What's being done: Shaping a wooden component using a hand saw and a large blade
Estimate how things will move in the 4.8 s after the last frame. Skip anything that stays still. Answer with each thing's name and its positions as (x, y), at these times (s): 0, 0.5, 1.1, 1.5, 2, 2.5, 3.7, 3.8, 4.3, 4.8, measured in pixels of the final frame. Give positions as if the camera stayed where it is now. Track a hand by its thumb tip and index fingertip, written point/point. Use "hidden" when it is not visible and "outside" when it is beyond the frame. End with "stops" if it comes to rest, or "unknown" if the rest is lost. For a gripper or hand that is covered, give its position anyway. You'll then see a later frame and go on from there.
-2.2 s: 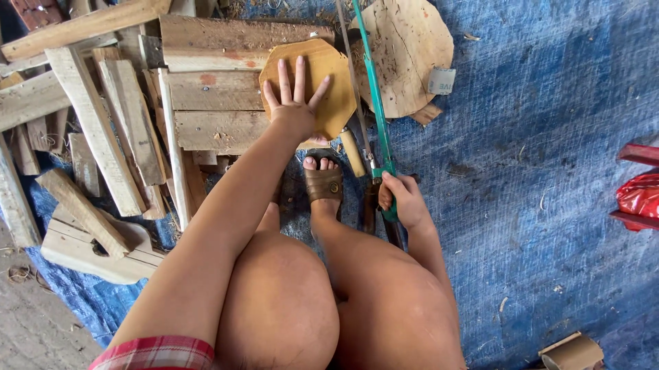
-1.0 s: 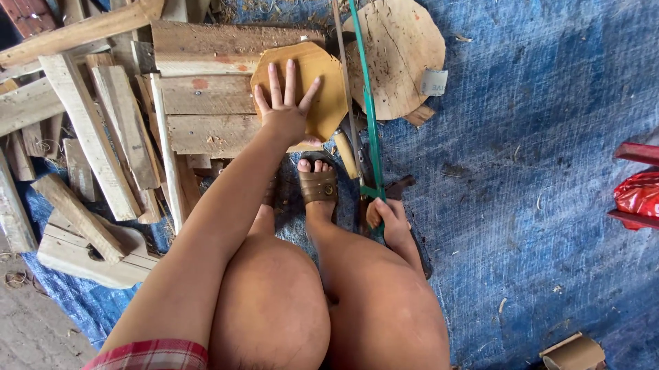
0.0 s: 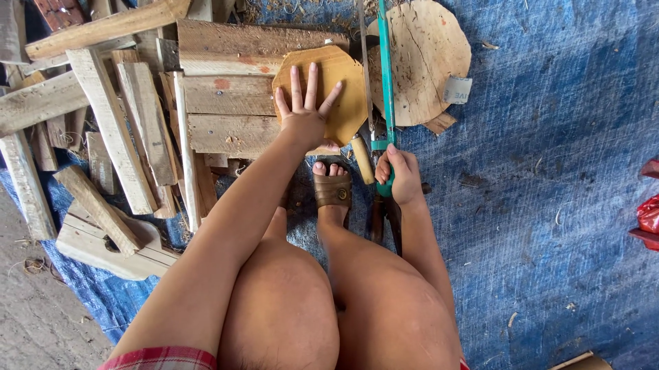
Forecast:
green hacksaw: (385, 68) (385, 65) (386, 84) (391, 102) (386, 66) (392, 85) (399, 76) (402, 92) (401, 63) (391, 73)
left hand: (325, 132)/(342, 81) (333, 139)/(340, 81) (323, 131)/(340, 82) (334, 149)/(340, 86) (332, 144)/(339, 86) (334, 147)/(340, 87) (328, 139)/(341, 83) (329, 141)/(342, 84) (336, 150)/(342, 84) (332, 143)/(341, 84)
right hand: (389, 147)/(386, 173) (391, 145)/(387, 173) (395, 166)/(392, 196) (407, 188)/(405, 220) (391, 141)/(388, 175) (405, 163)/(400, 197) (407, 158)/(398, 191) (411, 174)/(404, 207) (407, 142)/(398, 176) (400, 153)/(393, 186)

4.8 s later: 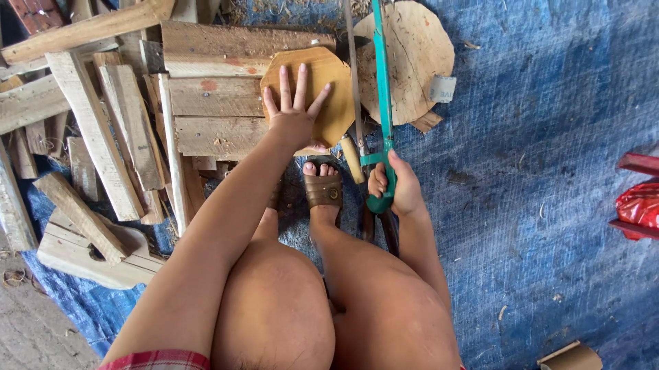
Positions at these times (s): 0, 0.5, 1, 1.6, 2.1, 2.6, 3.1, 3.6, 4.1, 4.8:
green hacksaw: (379, 72) (386, 77) (373, 71) (358, 95) (371, 83) (371, 92) (372, 85) (378, 72) (372, 72) (376, 102)
right hand: (390, 151)/(384, 184) (389, 163)/(380, 194) (373, 164)/(363, 190) (360, 177)/(354, 207) (374, 164)/(367, 195) (375, 177)/(370, 208) (378, 172)/(368, 200) (378, 157)/(371, 186) (376, 154)/(369, 184) (388, 190)/(387, 226)

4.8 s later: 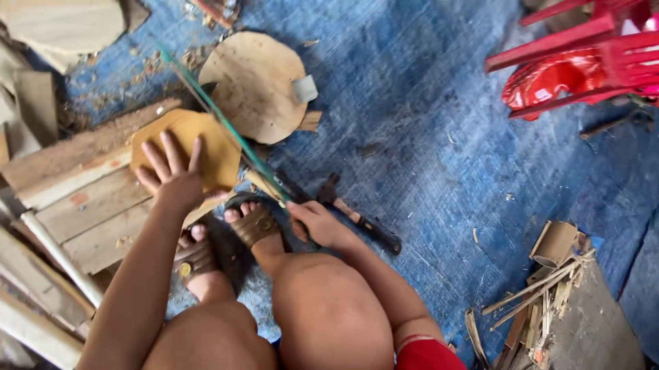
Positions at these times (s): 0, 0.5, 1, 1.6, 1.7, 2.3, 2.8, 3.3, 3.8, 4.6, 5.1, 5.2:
green hacksaw: (229, 136) (223, 132) (202, 110) (225, 145) (193, 114) (228, 140) (240, 154) (195, 111) (231, 146) (201, 110) (207, 121) (185, 95)
left hand: (226, 192)/(200, 137) (226, 190)/(193, 138) (220, 200)/(193, 145) stops
right hand: (285, 203)/(301, 233) (279, 206)/(294, 242) (243, 173)/(259, 209) (272, 199)/(288, 239) (248, 180)/(267, 218) (282, 196)/(299, 234) (297, 219)/(314, 247) (242, 170)/(259, 201) (289, 213)/(303, 244) (259, 182)/(276, 211) (263, 183)/(283, 219) (239, 161)/(259, 195)

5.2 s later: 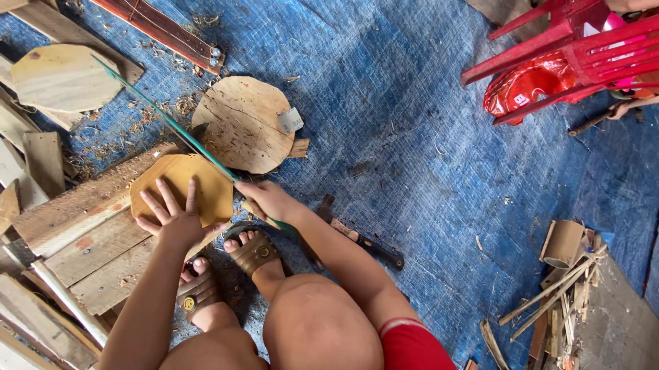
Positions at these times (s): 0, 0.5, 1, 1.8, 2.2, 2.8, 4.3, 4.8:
green hacksaw: (182, 134) (222, 169) (206, 154) (214, 161) (219, 163) (234, 174) (211, 150) (198, 138)
right hand: (236, 185)/(258, 214) (277, 221)/(298, 253) (262, 211)/(286, 244) (268, 208)/(289, 244) (273, 215)/(292, 244) (302, 237)/(320, 264) (270, 197)/(290, 221) (253, 199)/(280, 231)

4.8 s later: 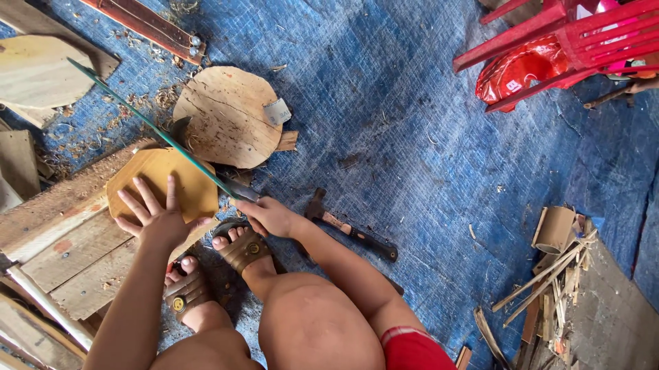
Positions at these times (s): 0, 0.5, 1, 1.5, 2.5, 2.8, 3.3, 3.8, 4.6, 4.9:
green hacksaw: (170, 141) (202, 159) (185, 141) (213, 163) (186, 143) (168, 133) (200, 157) (200, 163) (209, 174) (181, 148)
right hand: (233, 203)/(263, 235) (266, 208)/(292, 236) (251, 191)/(269, 221) (279, 211)/(304, 235) (251, 198)/(280, 227) (236, 197)/(268, 229) (258, 205)/(282, 236) (268, 224)/(287, 253) (272, 229)/(293, 261) (231, 190)/(253, 222)

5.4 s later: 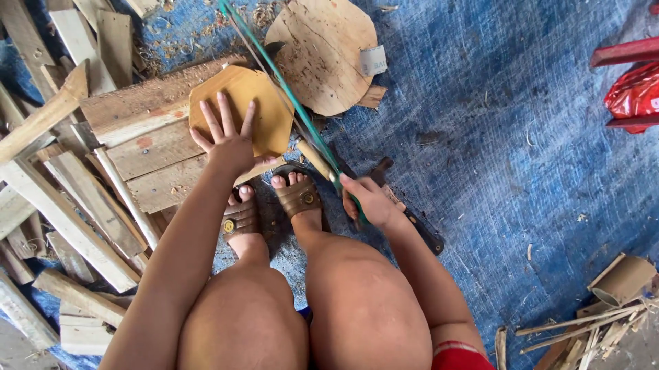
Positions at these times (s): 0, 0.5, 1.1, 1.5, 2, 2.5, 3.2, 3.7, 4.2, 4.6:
green hacksaw: (291, 105) (282, 95) (267, 68) (304, 98) (275, 81) (275, 86) (291, 111) (286, 106) (265, 67) (307, 130)
left hand: (276, 155)/(253, 102) (275, 157)/(250, 100) (271, 158)/(250, 101) (269, 167)/(259, 110) (274, 166)/(254, 108) stops
right hand: (342, 175)/(351, 213) (332, 166)/(345, 201) (298, 105)/(310, 146) (345, 168)/(352, 207) (313, 141)/(322, 182) (324, 153)/(334, 187) (339, 181)/(352, 222) (336, 181)/(348, 223) (300, 125)/(311, 159) (358, 202)/(371, 239)

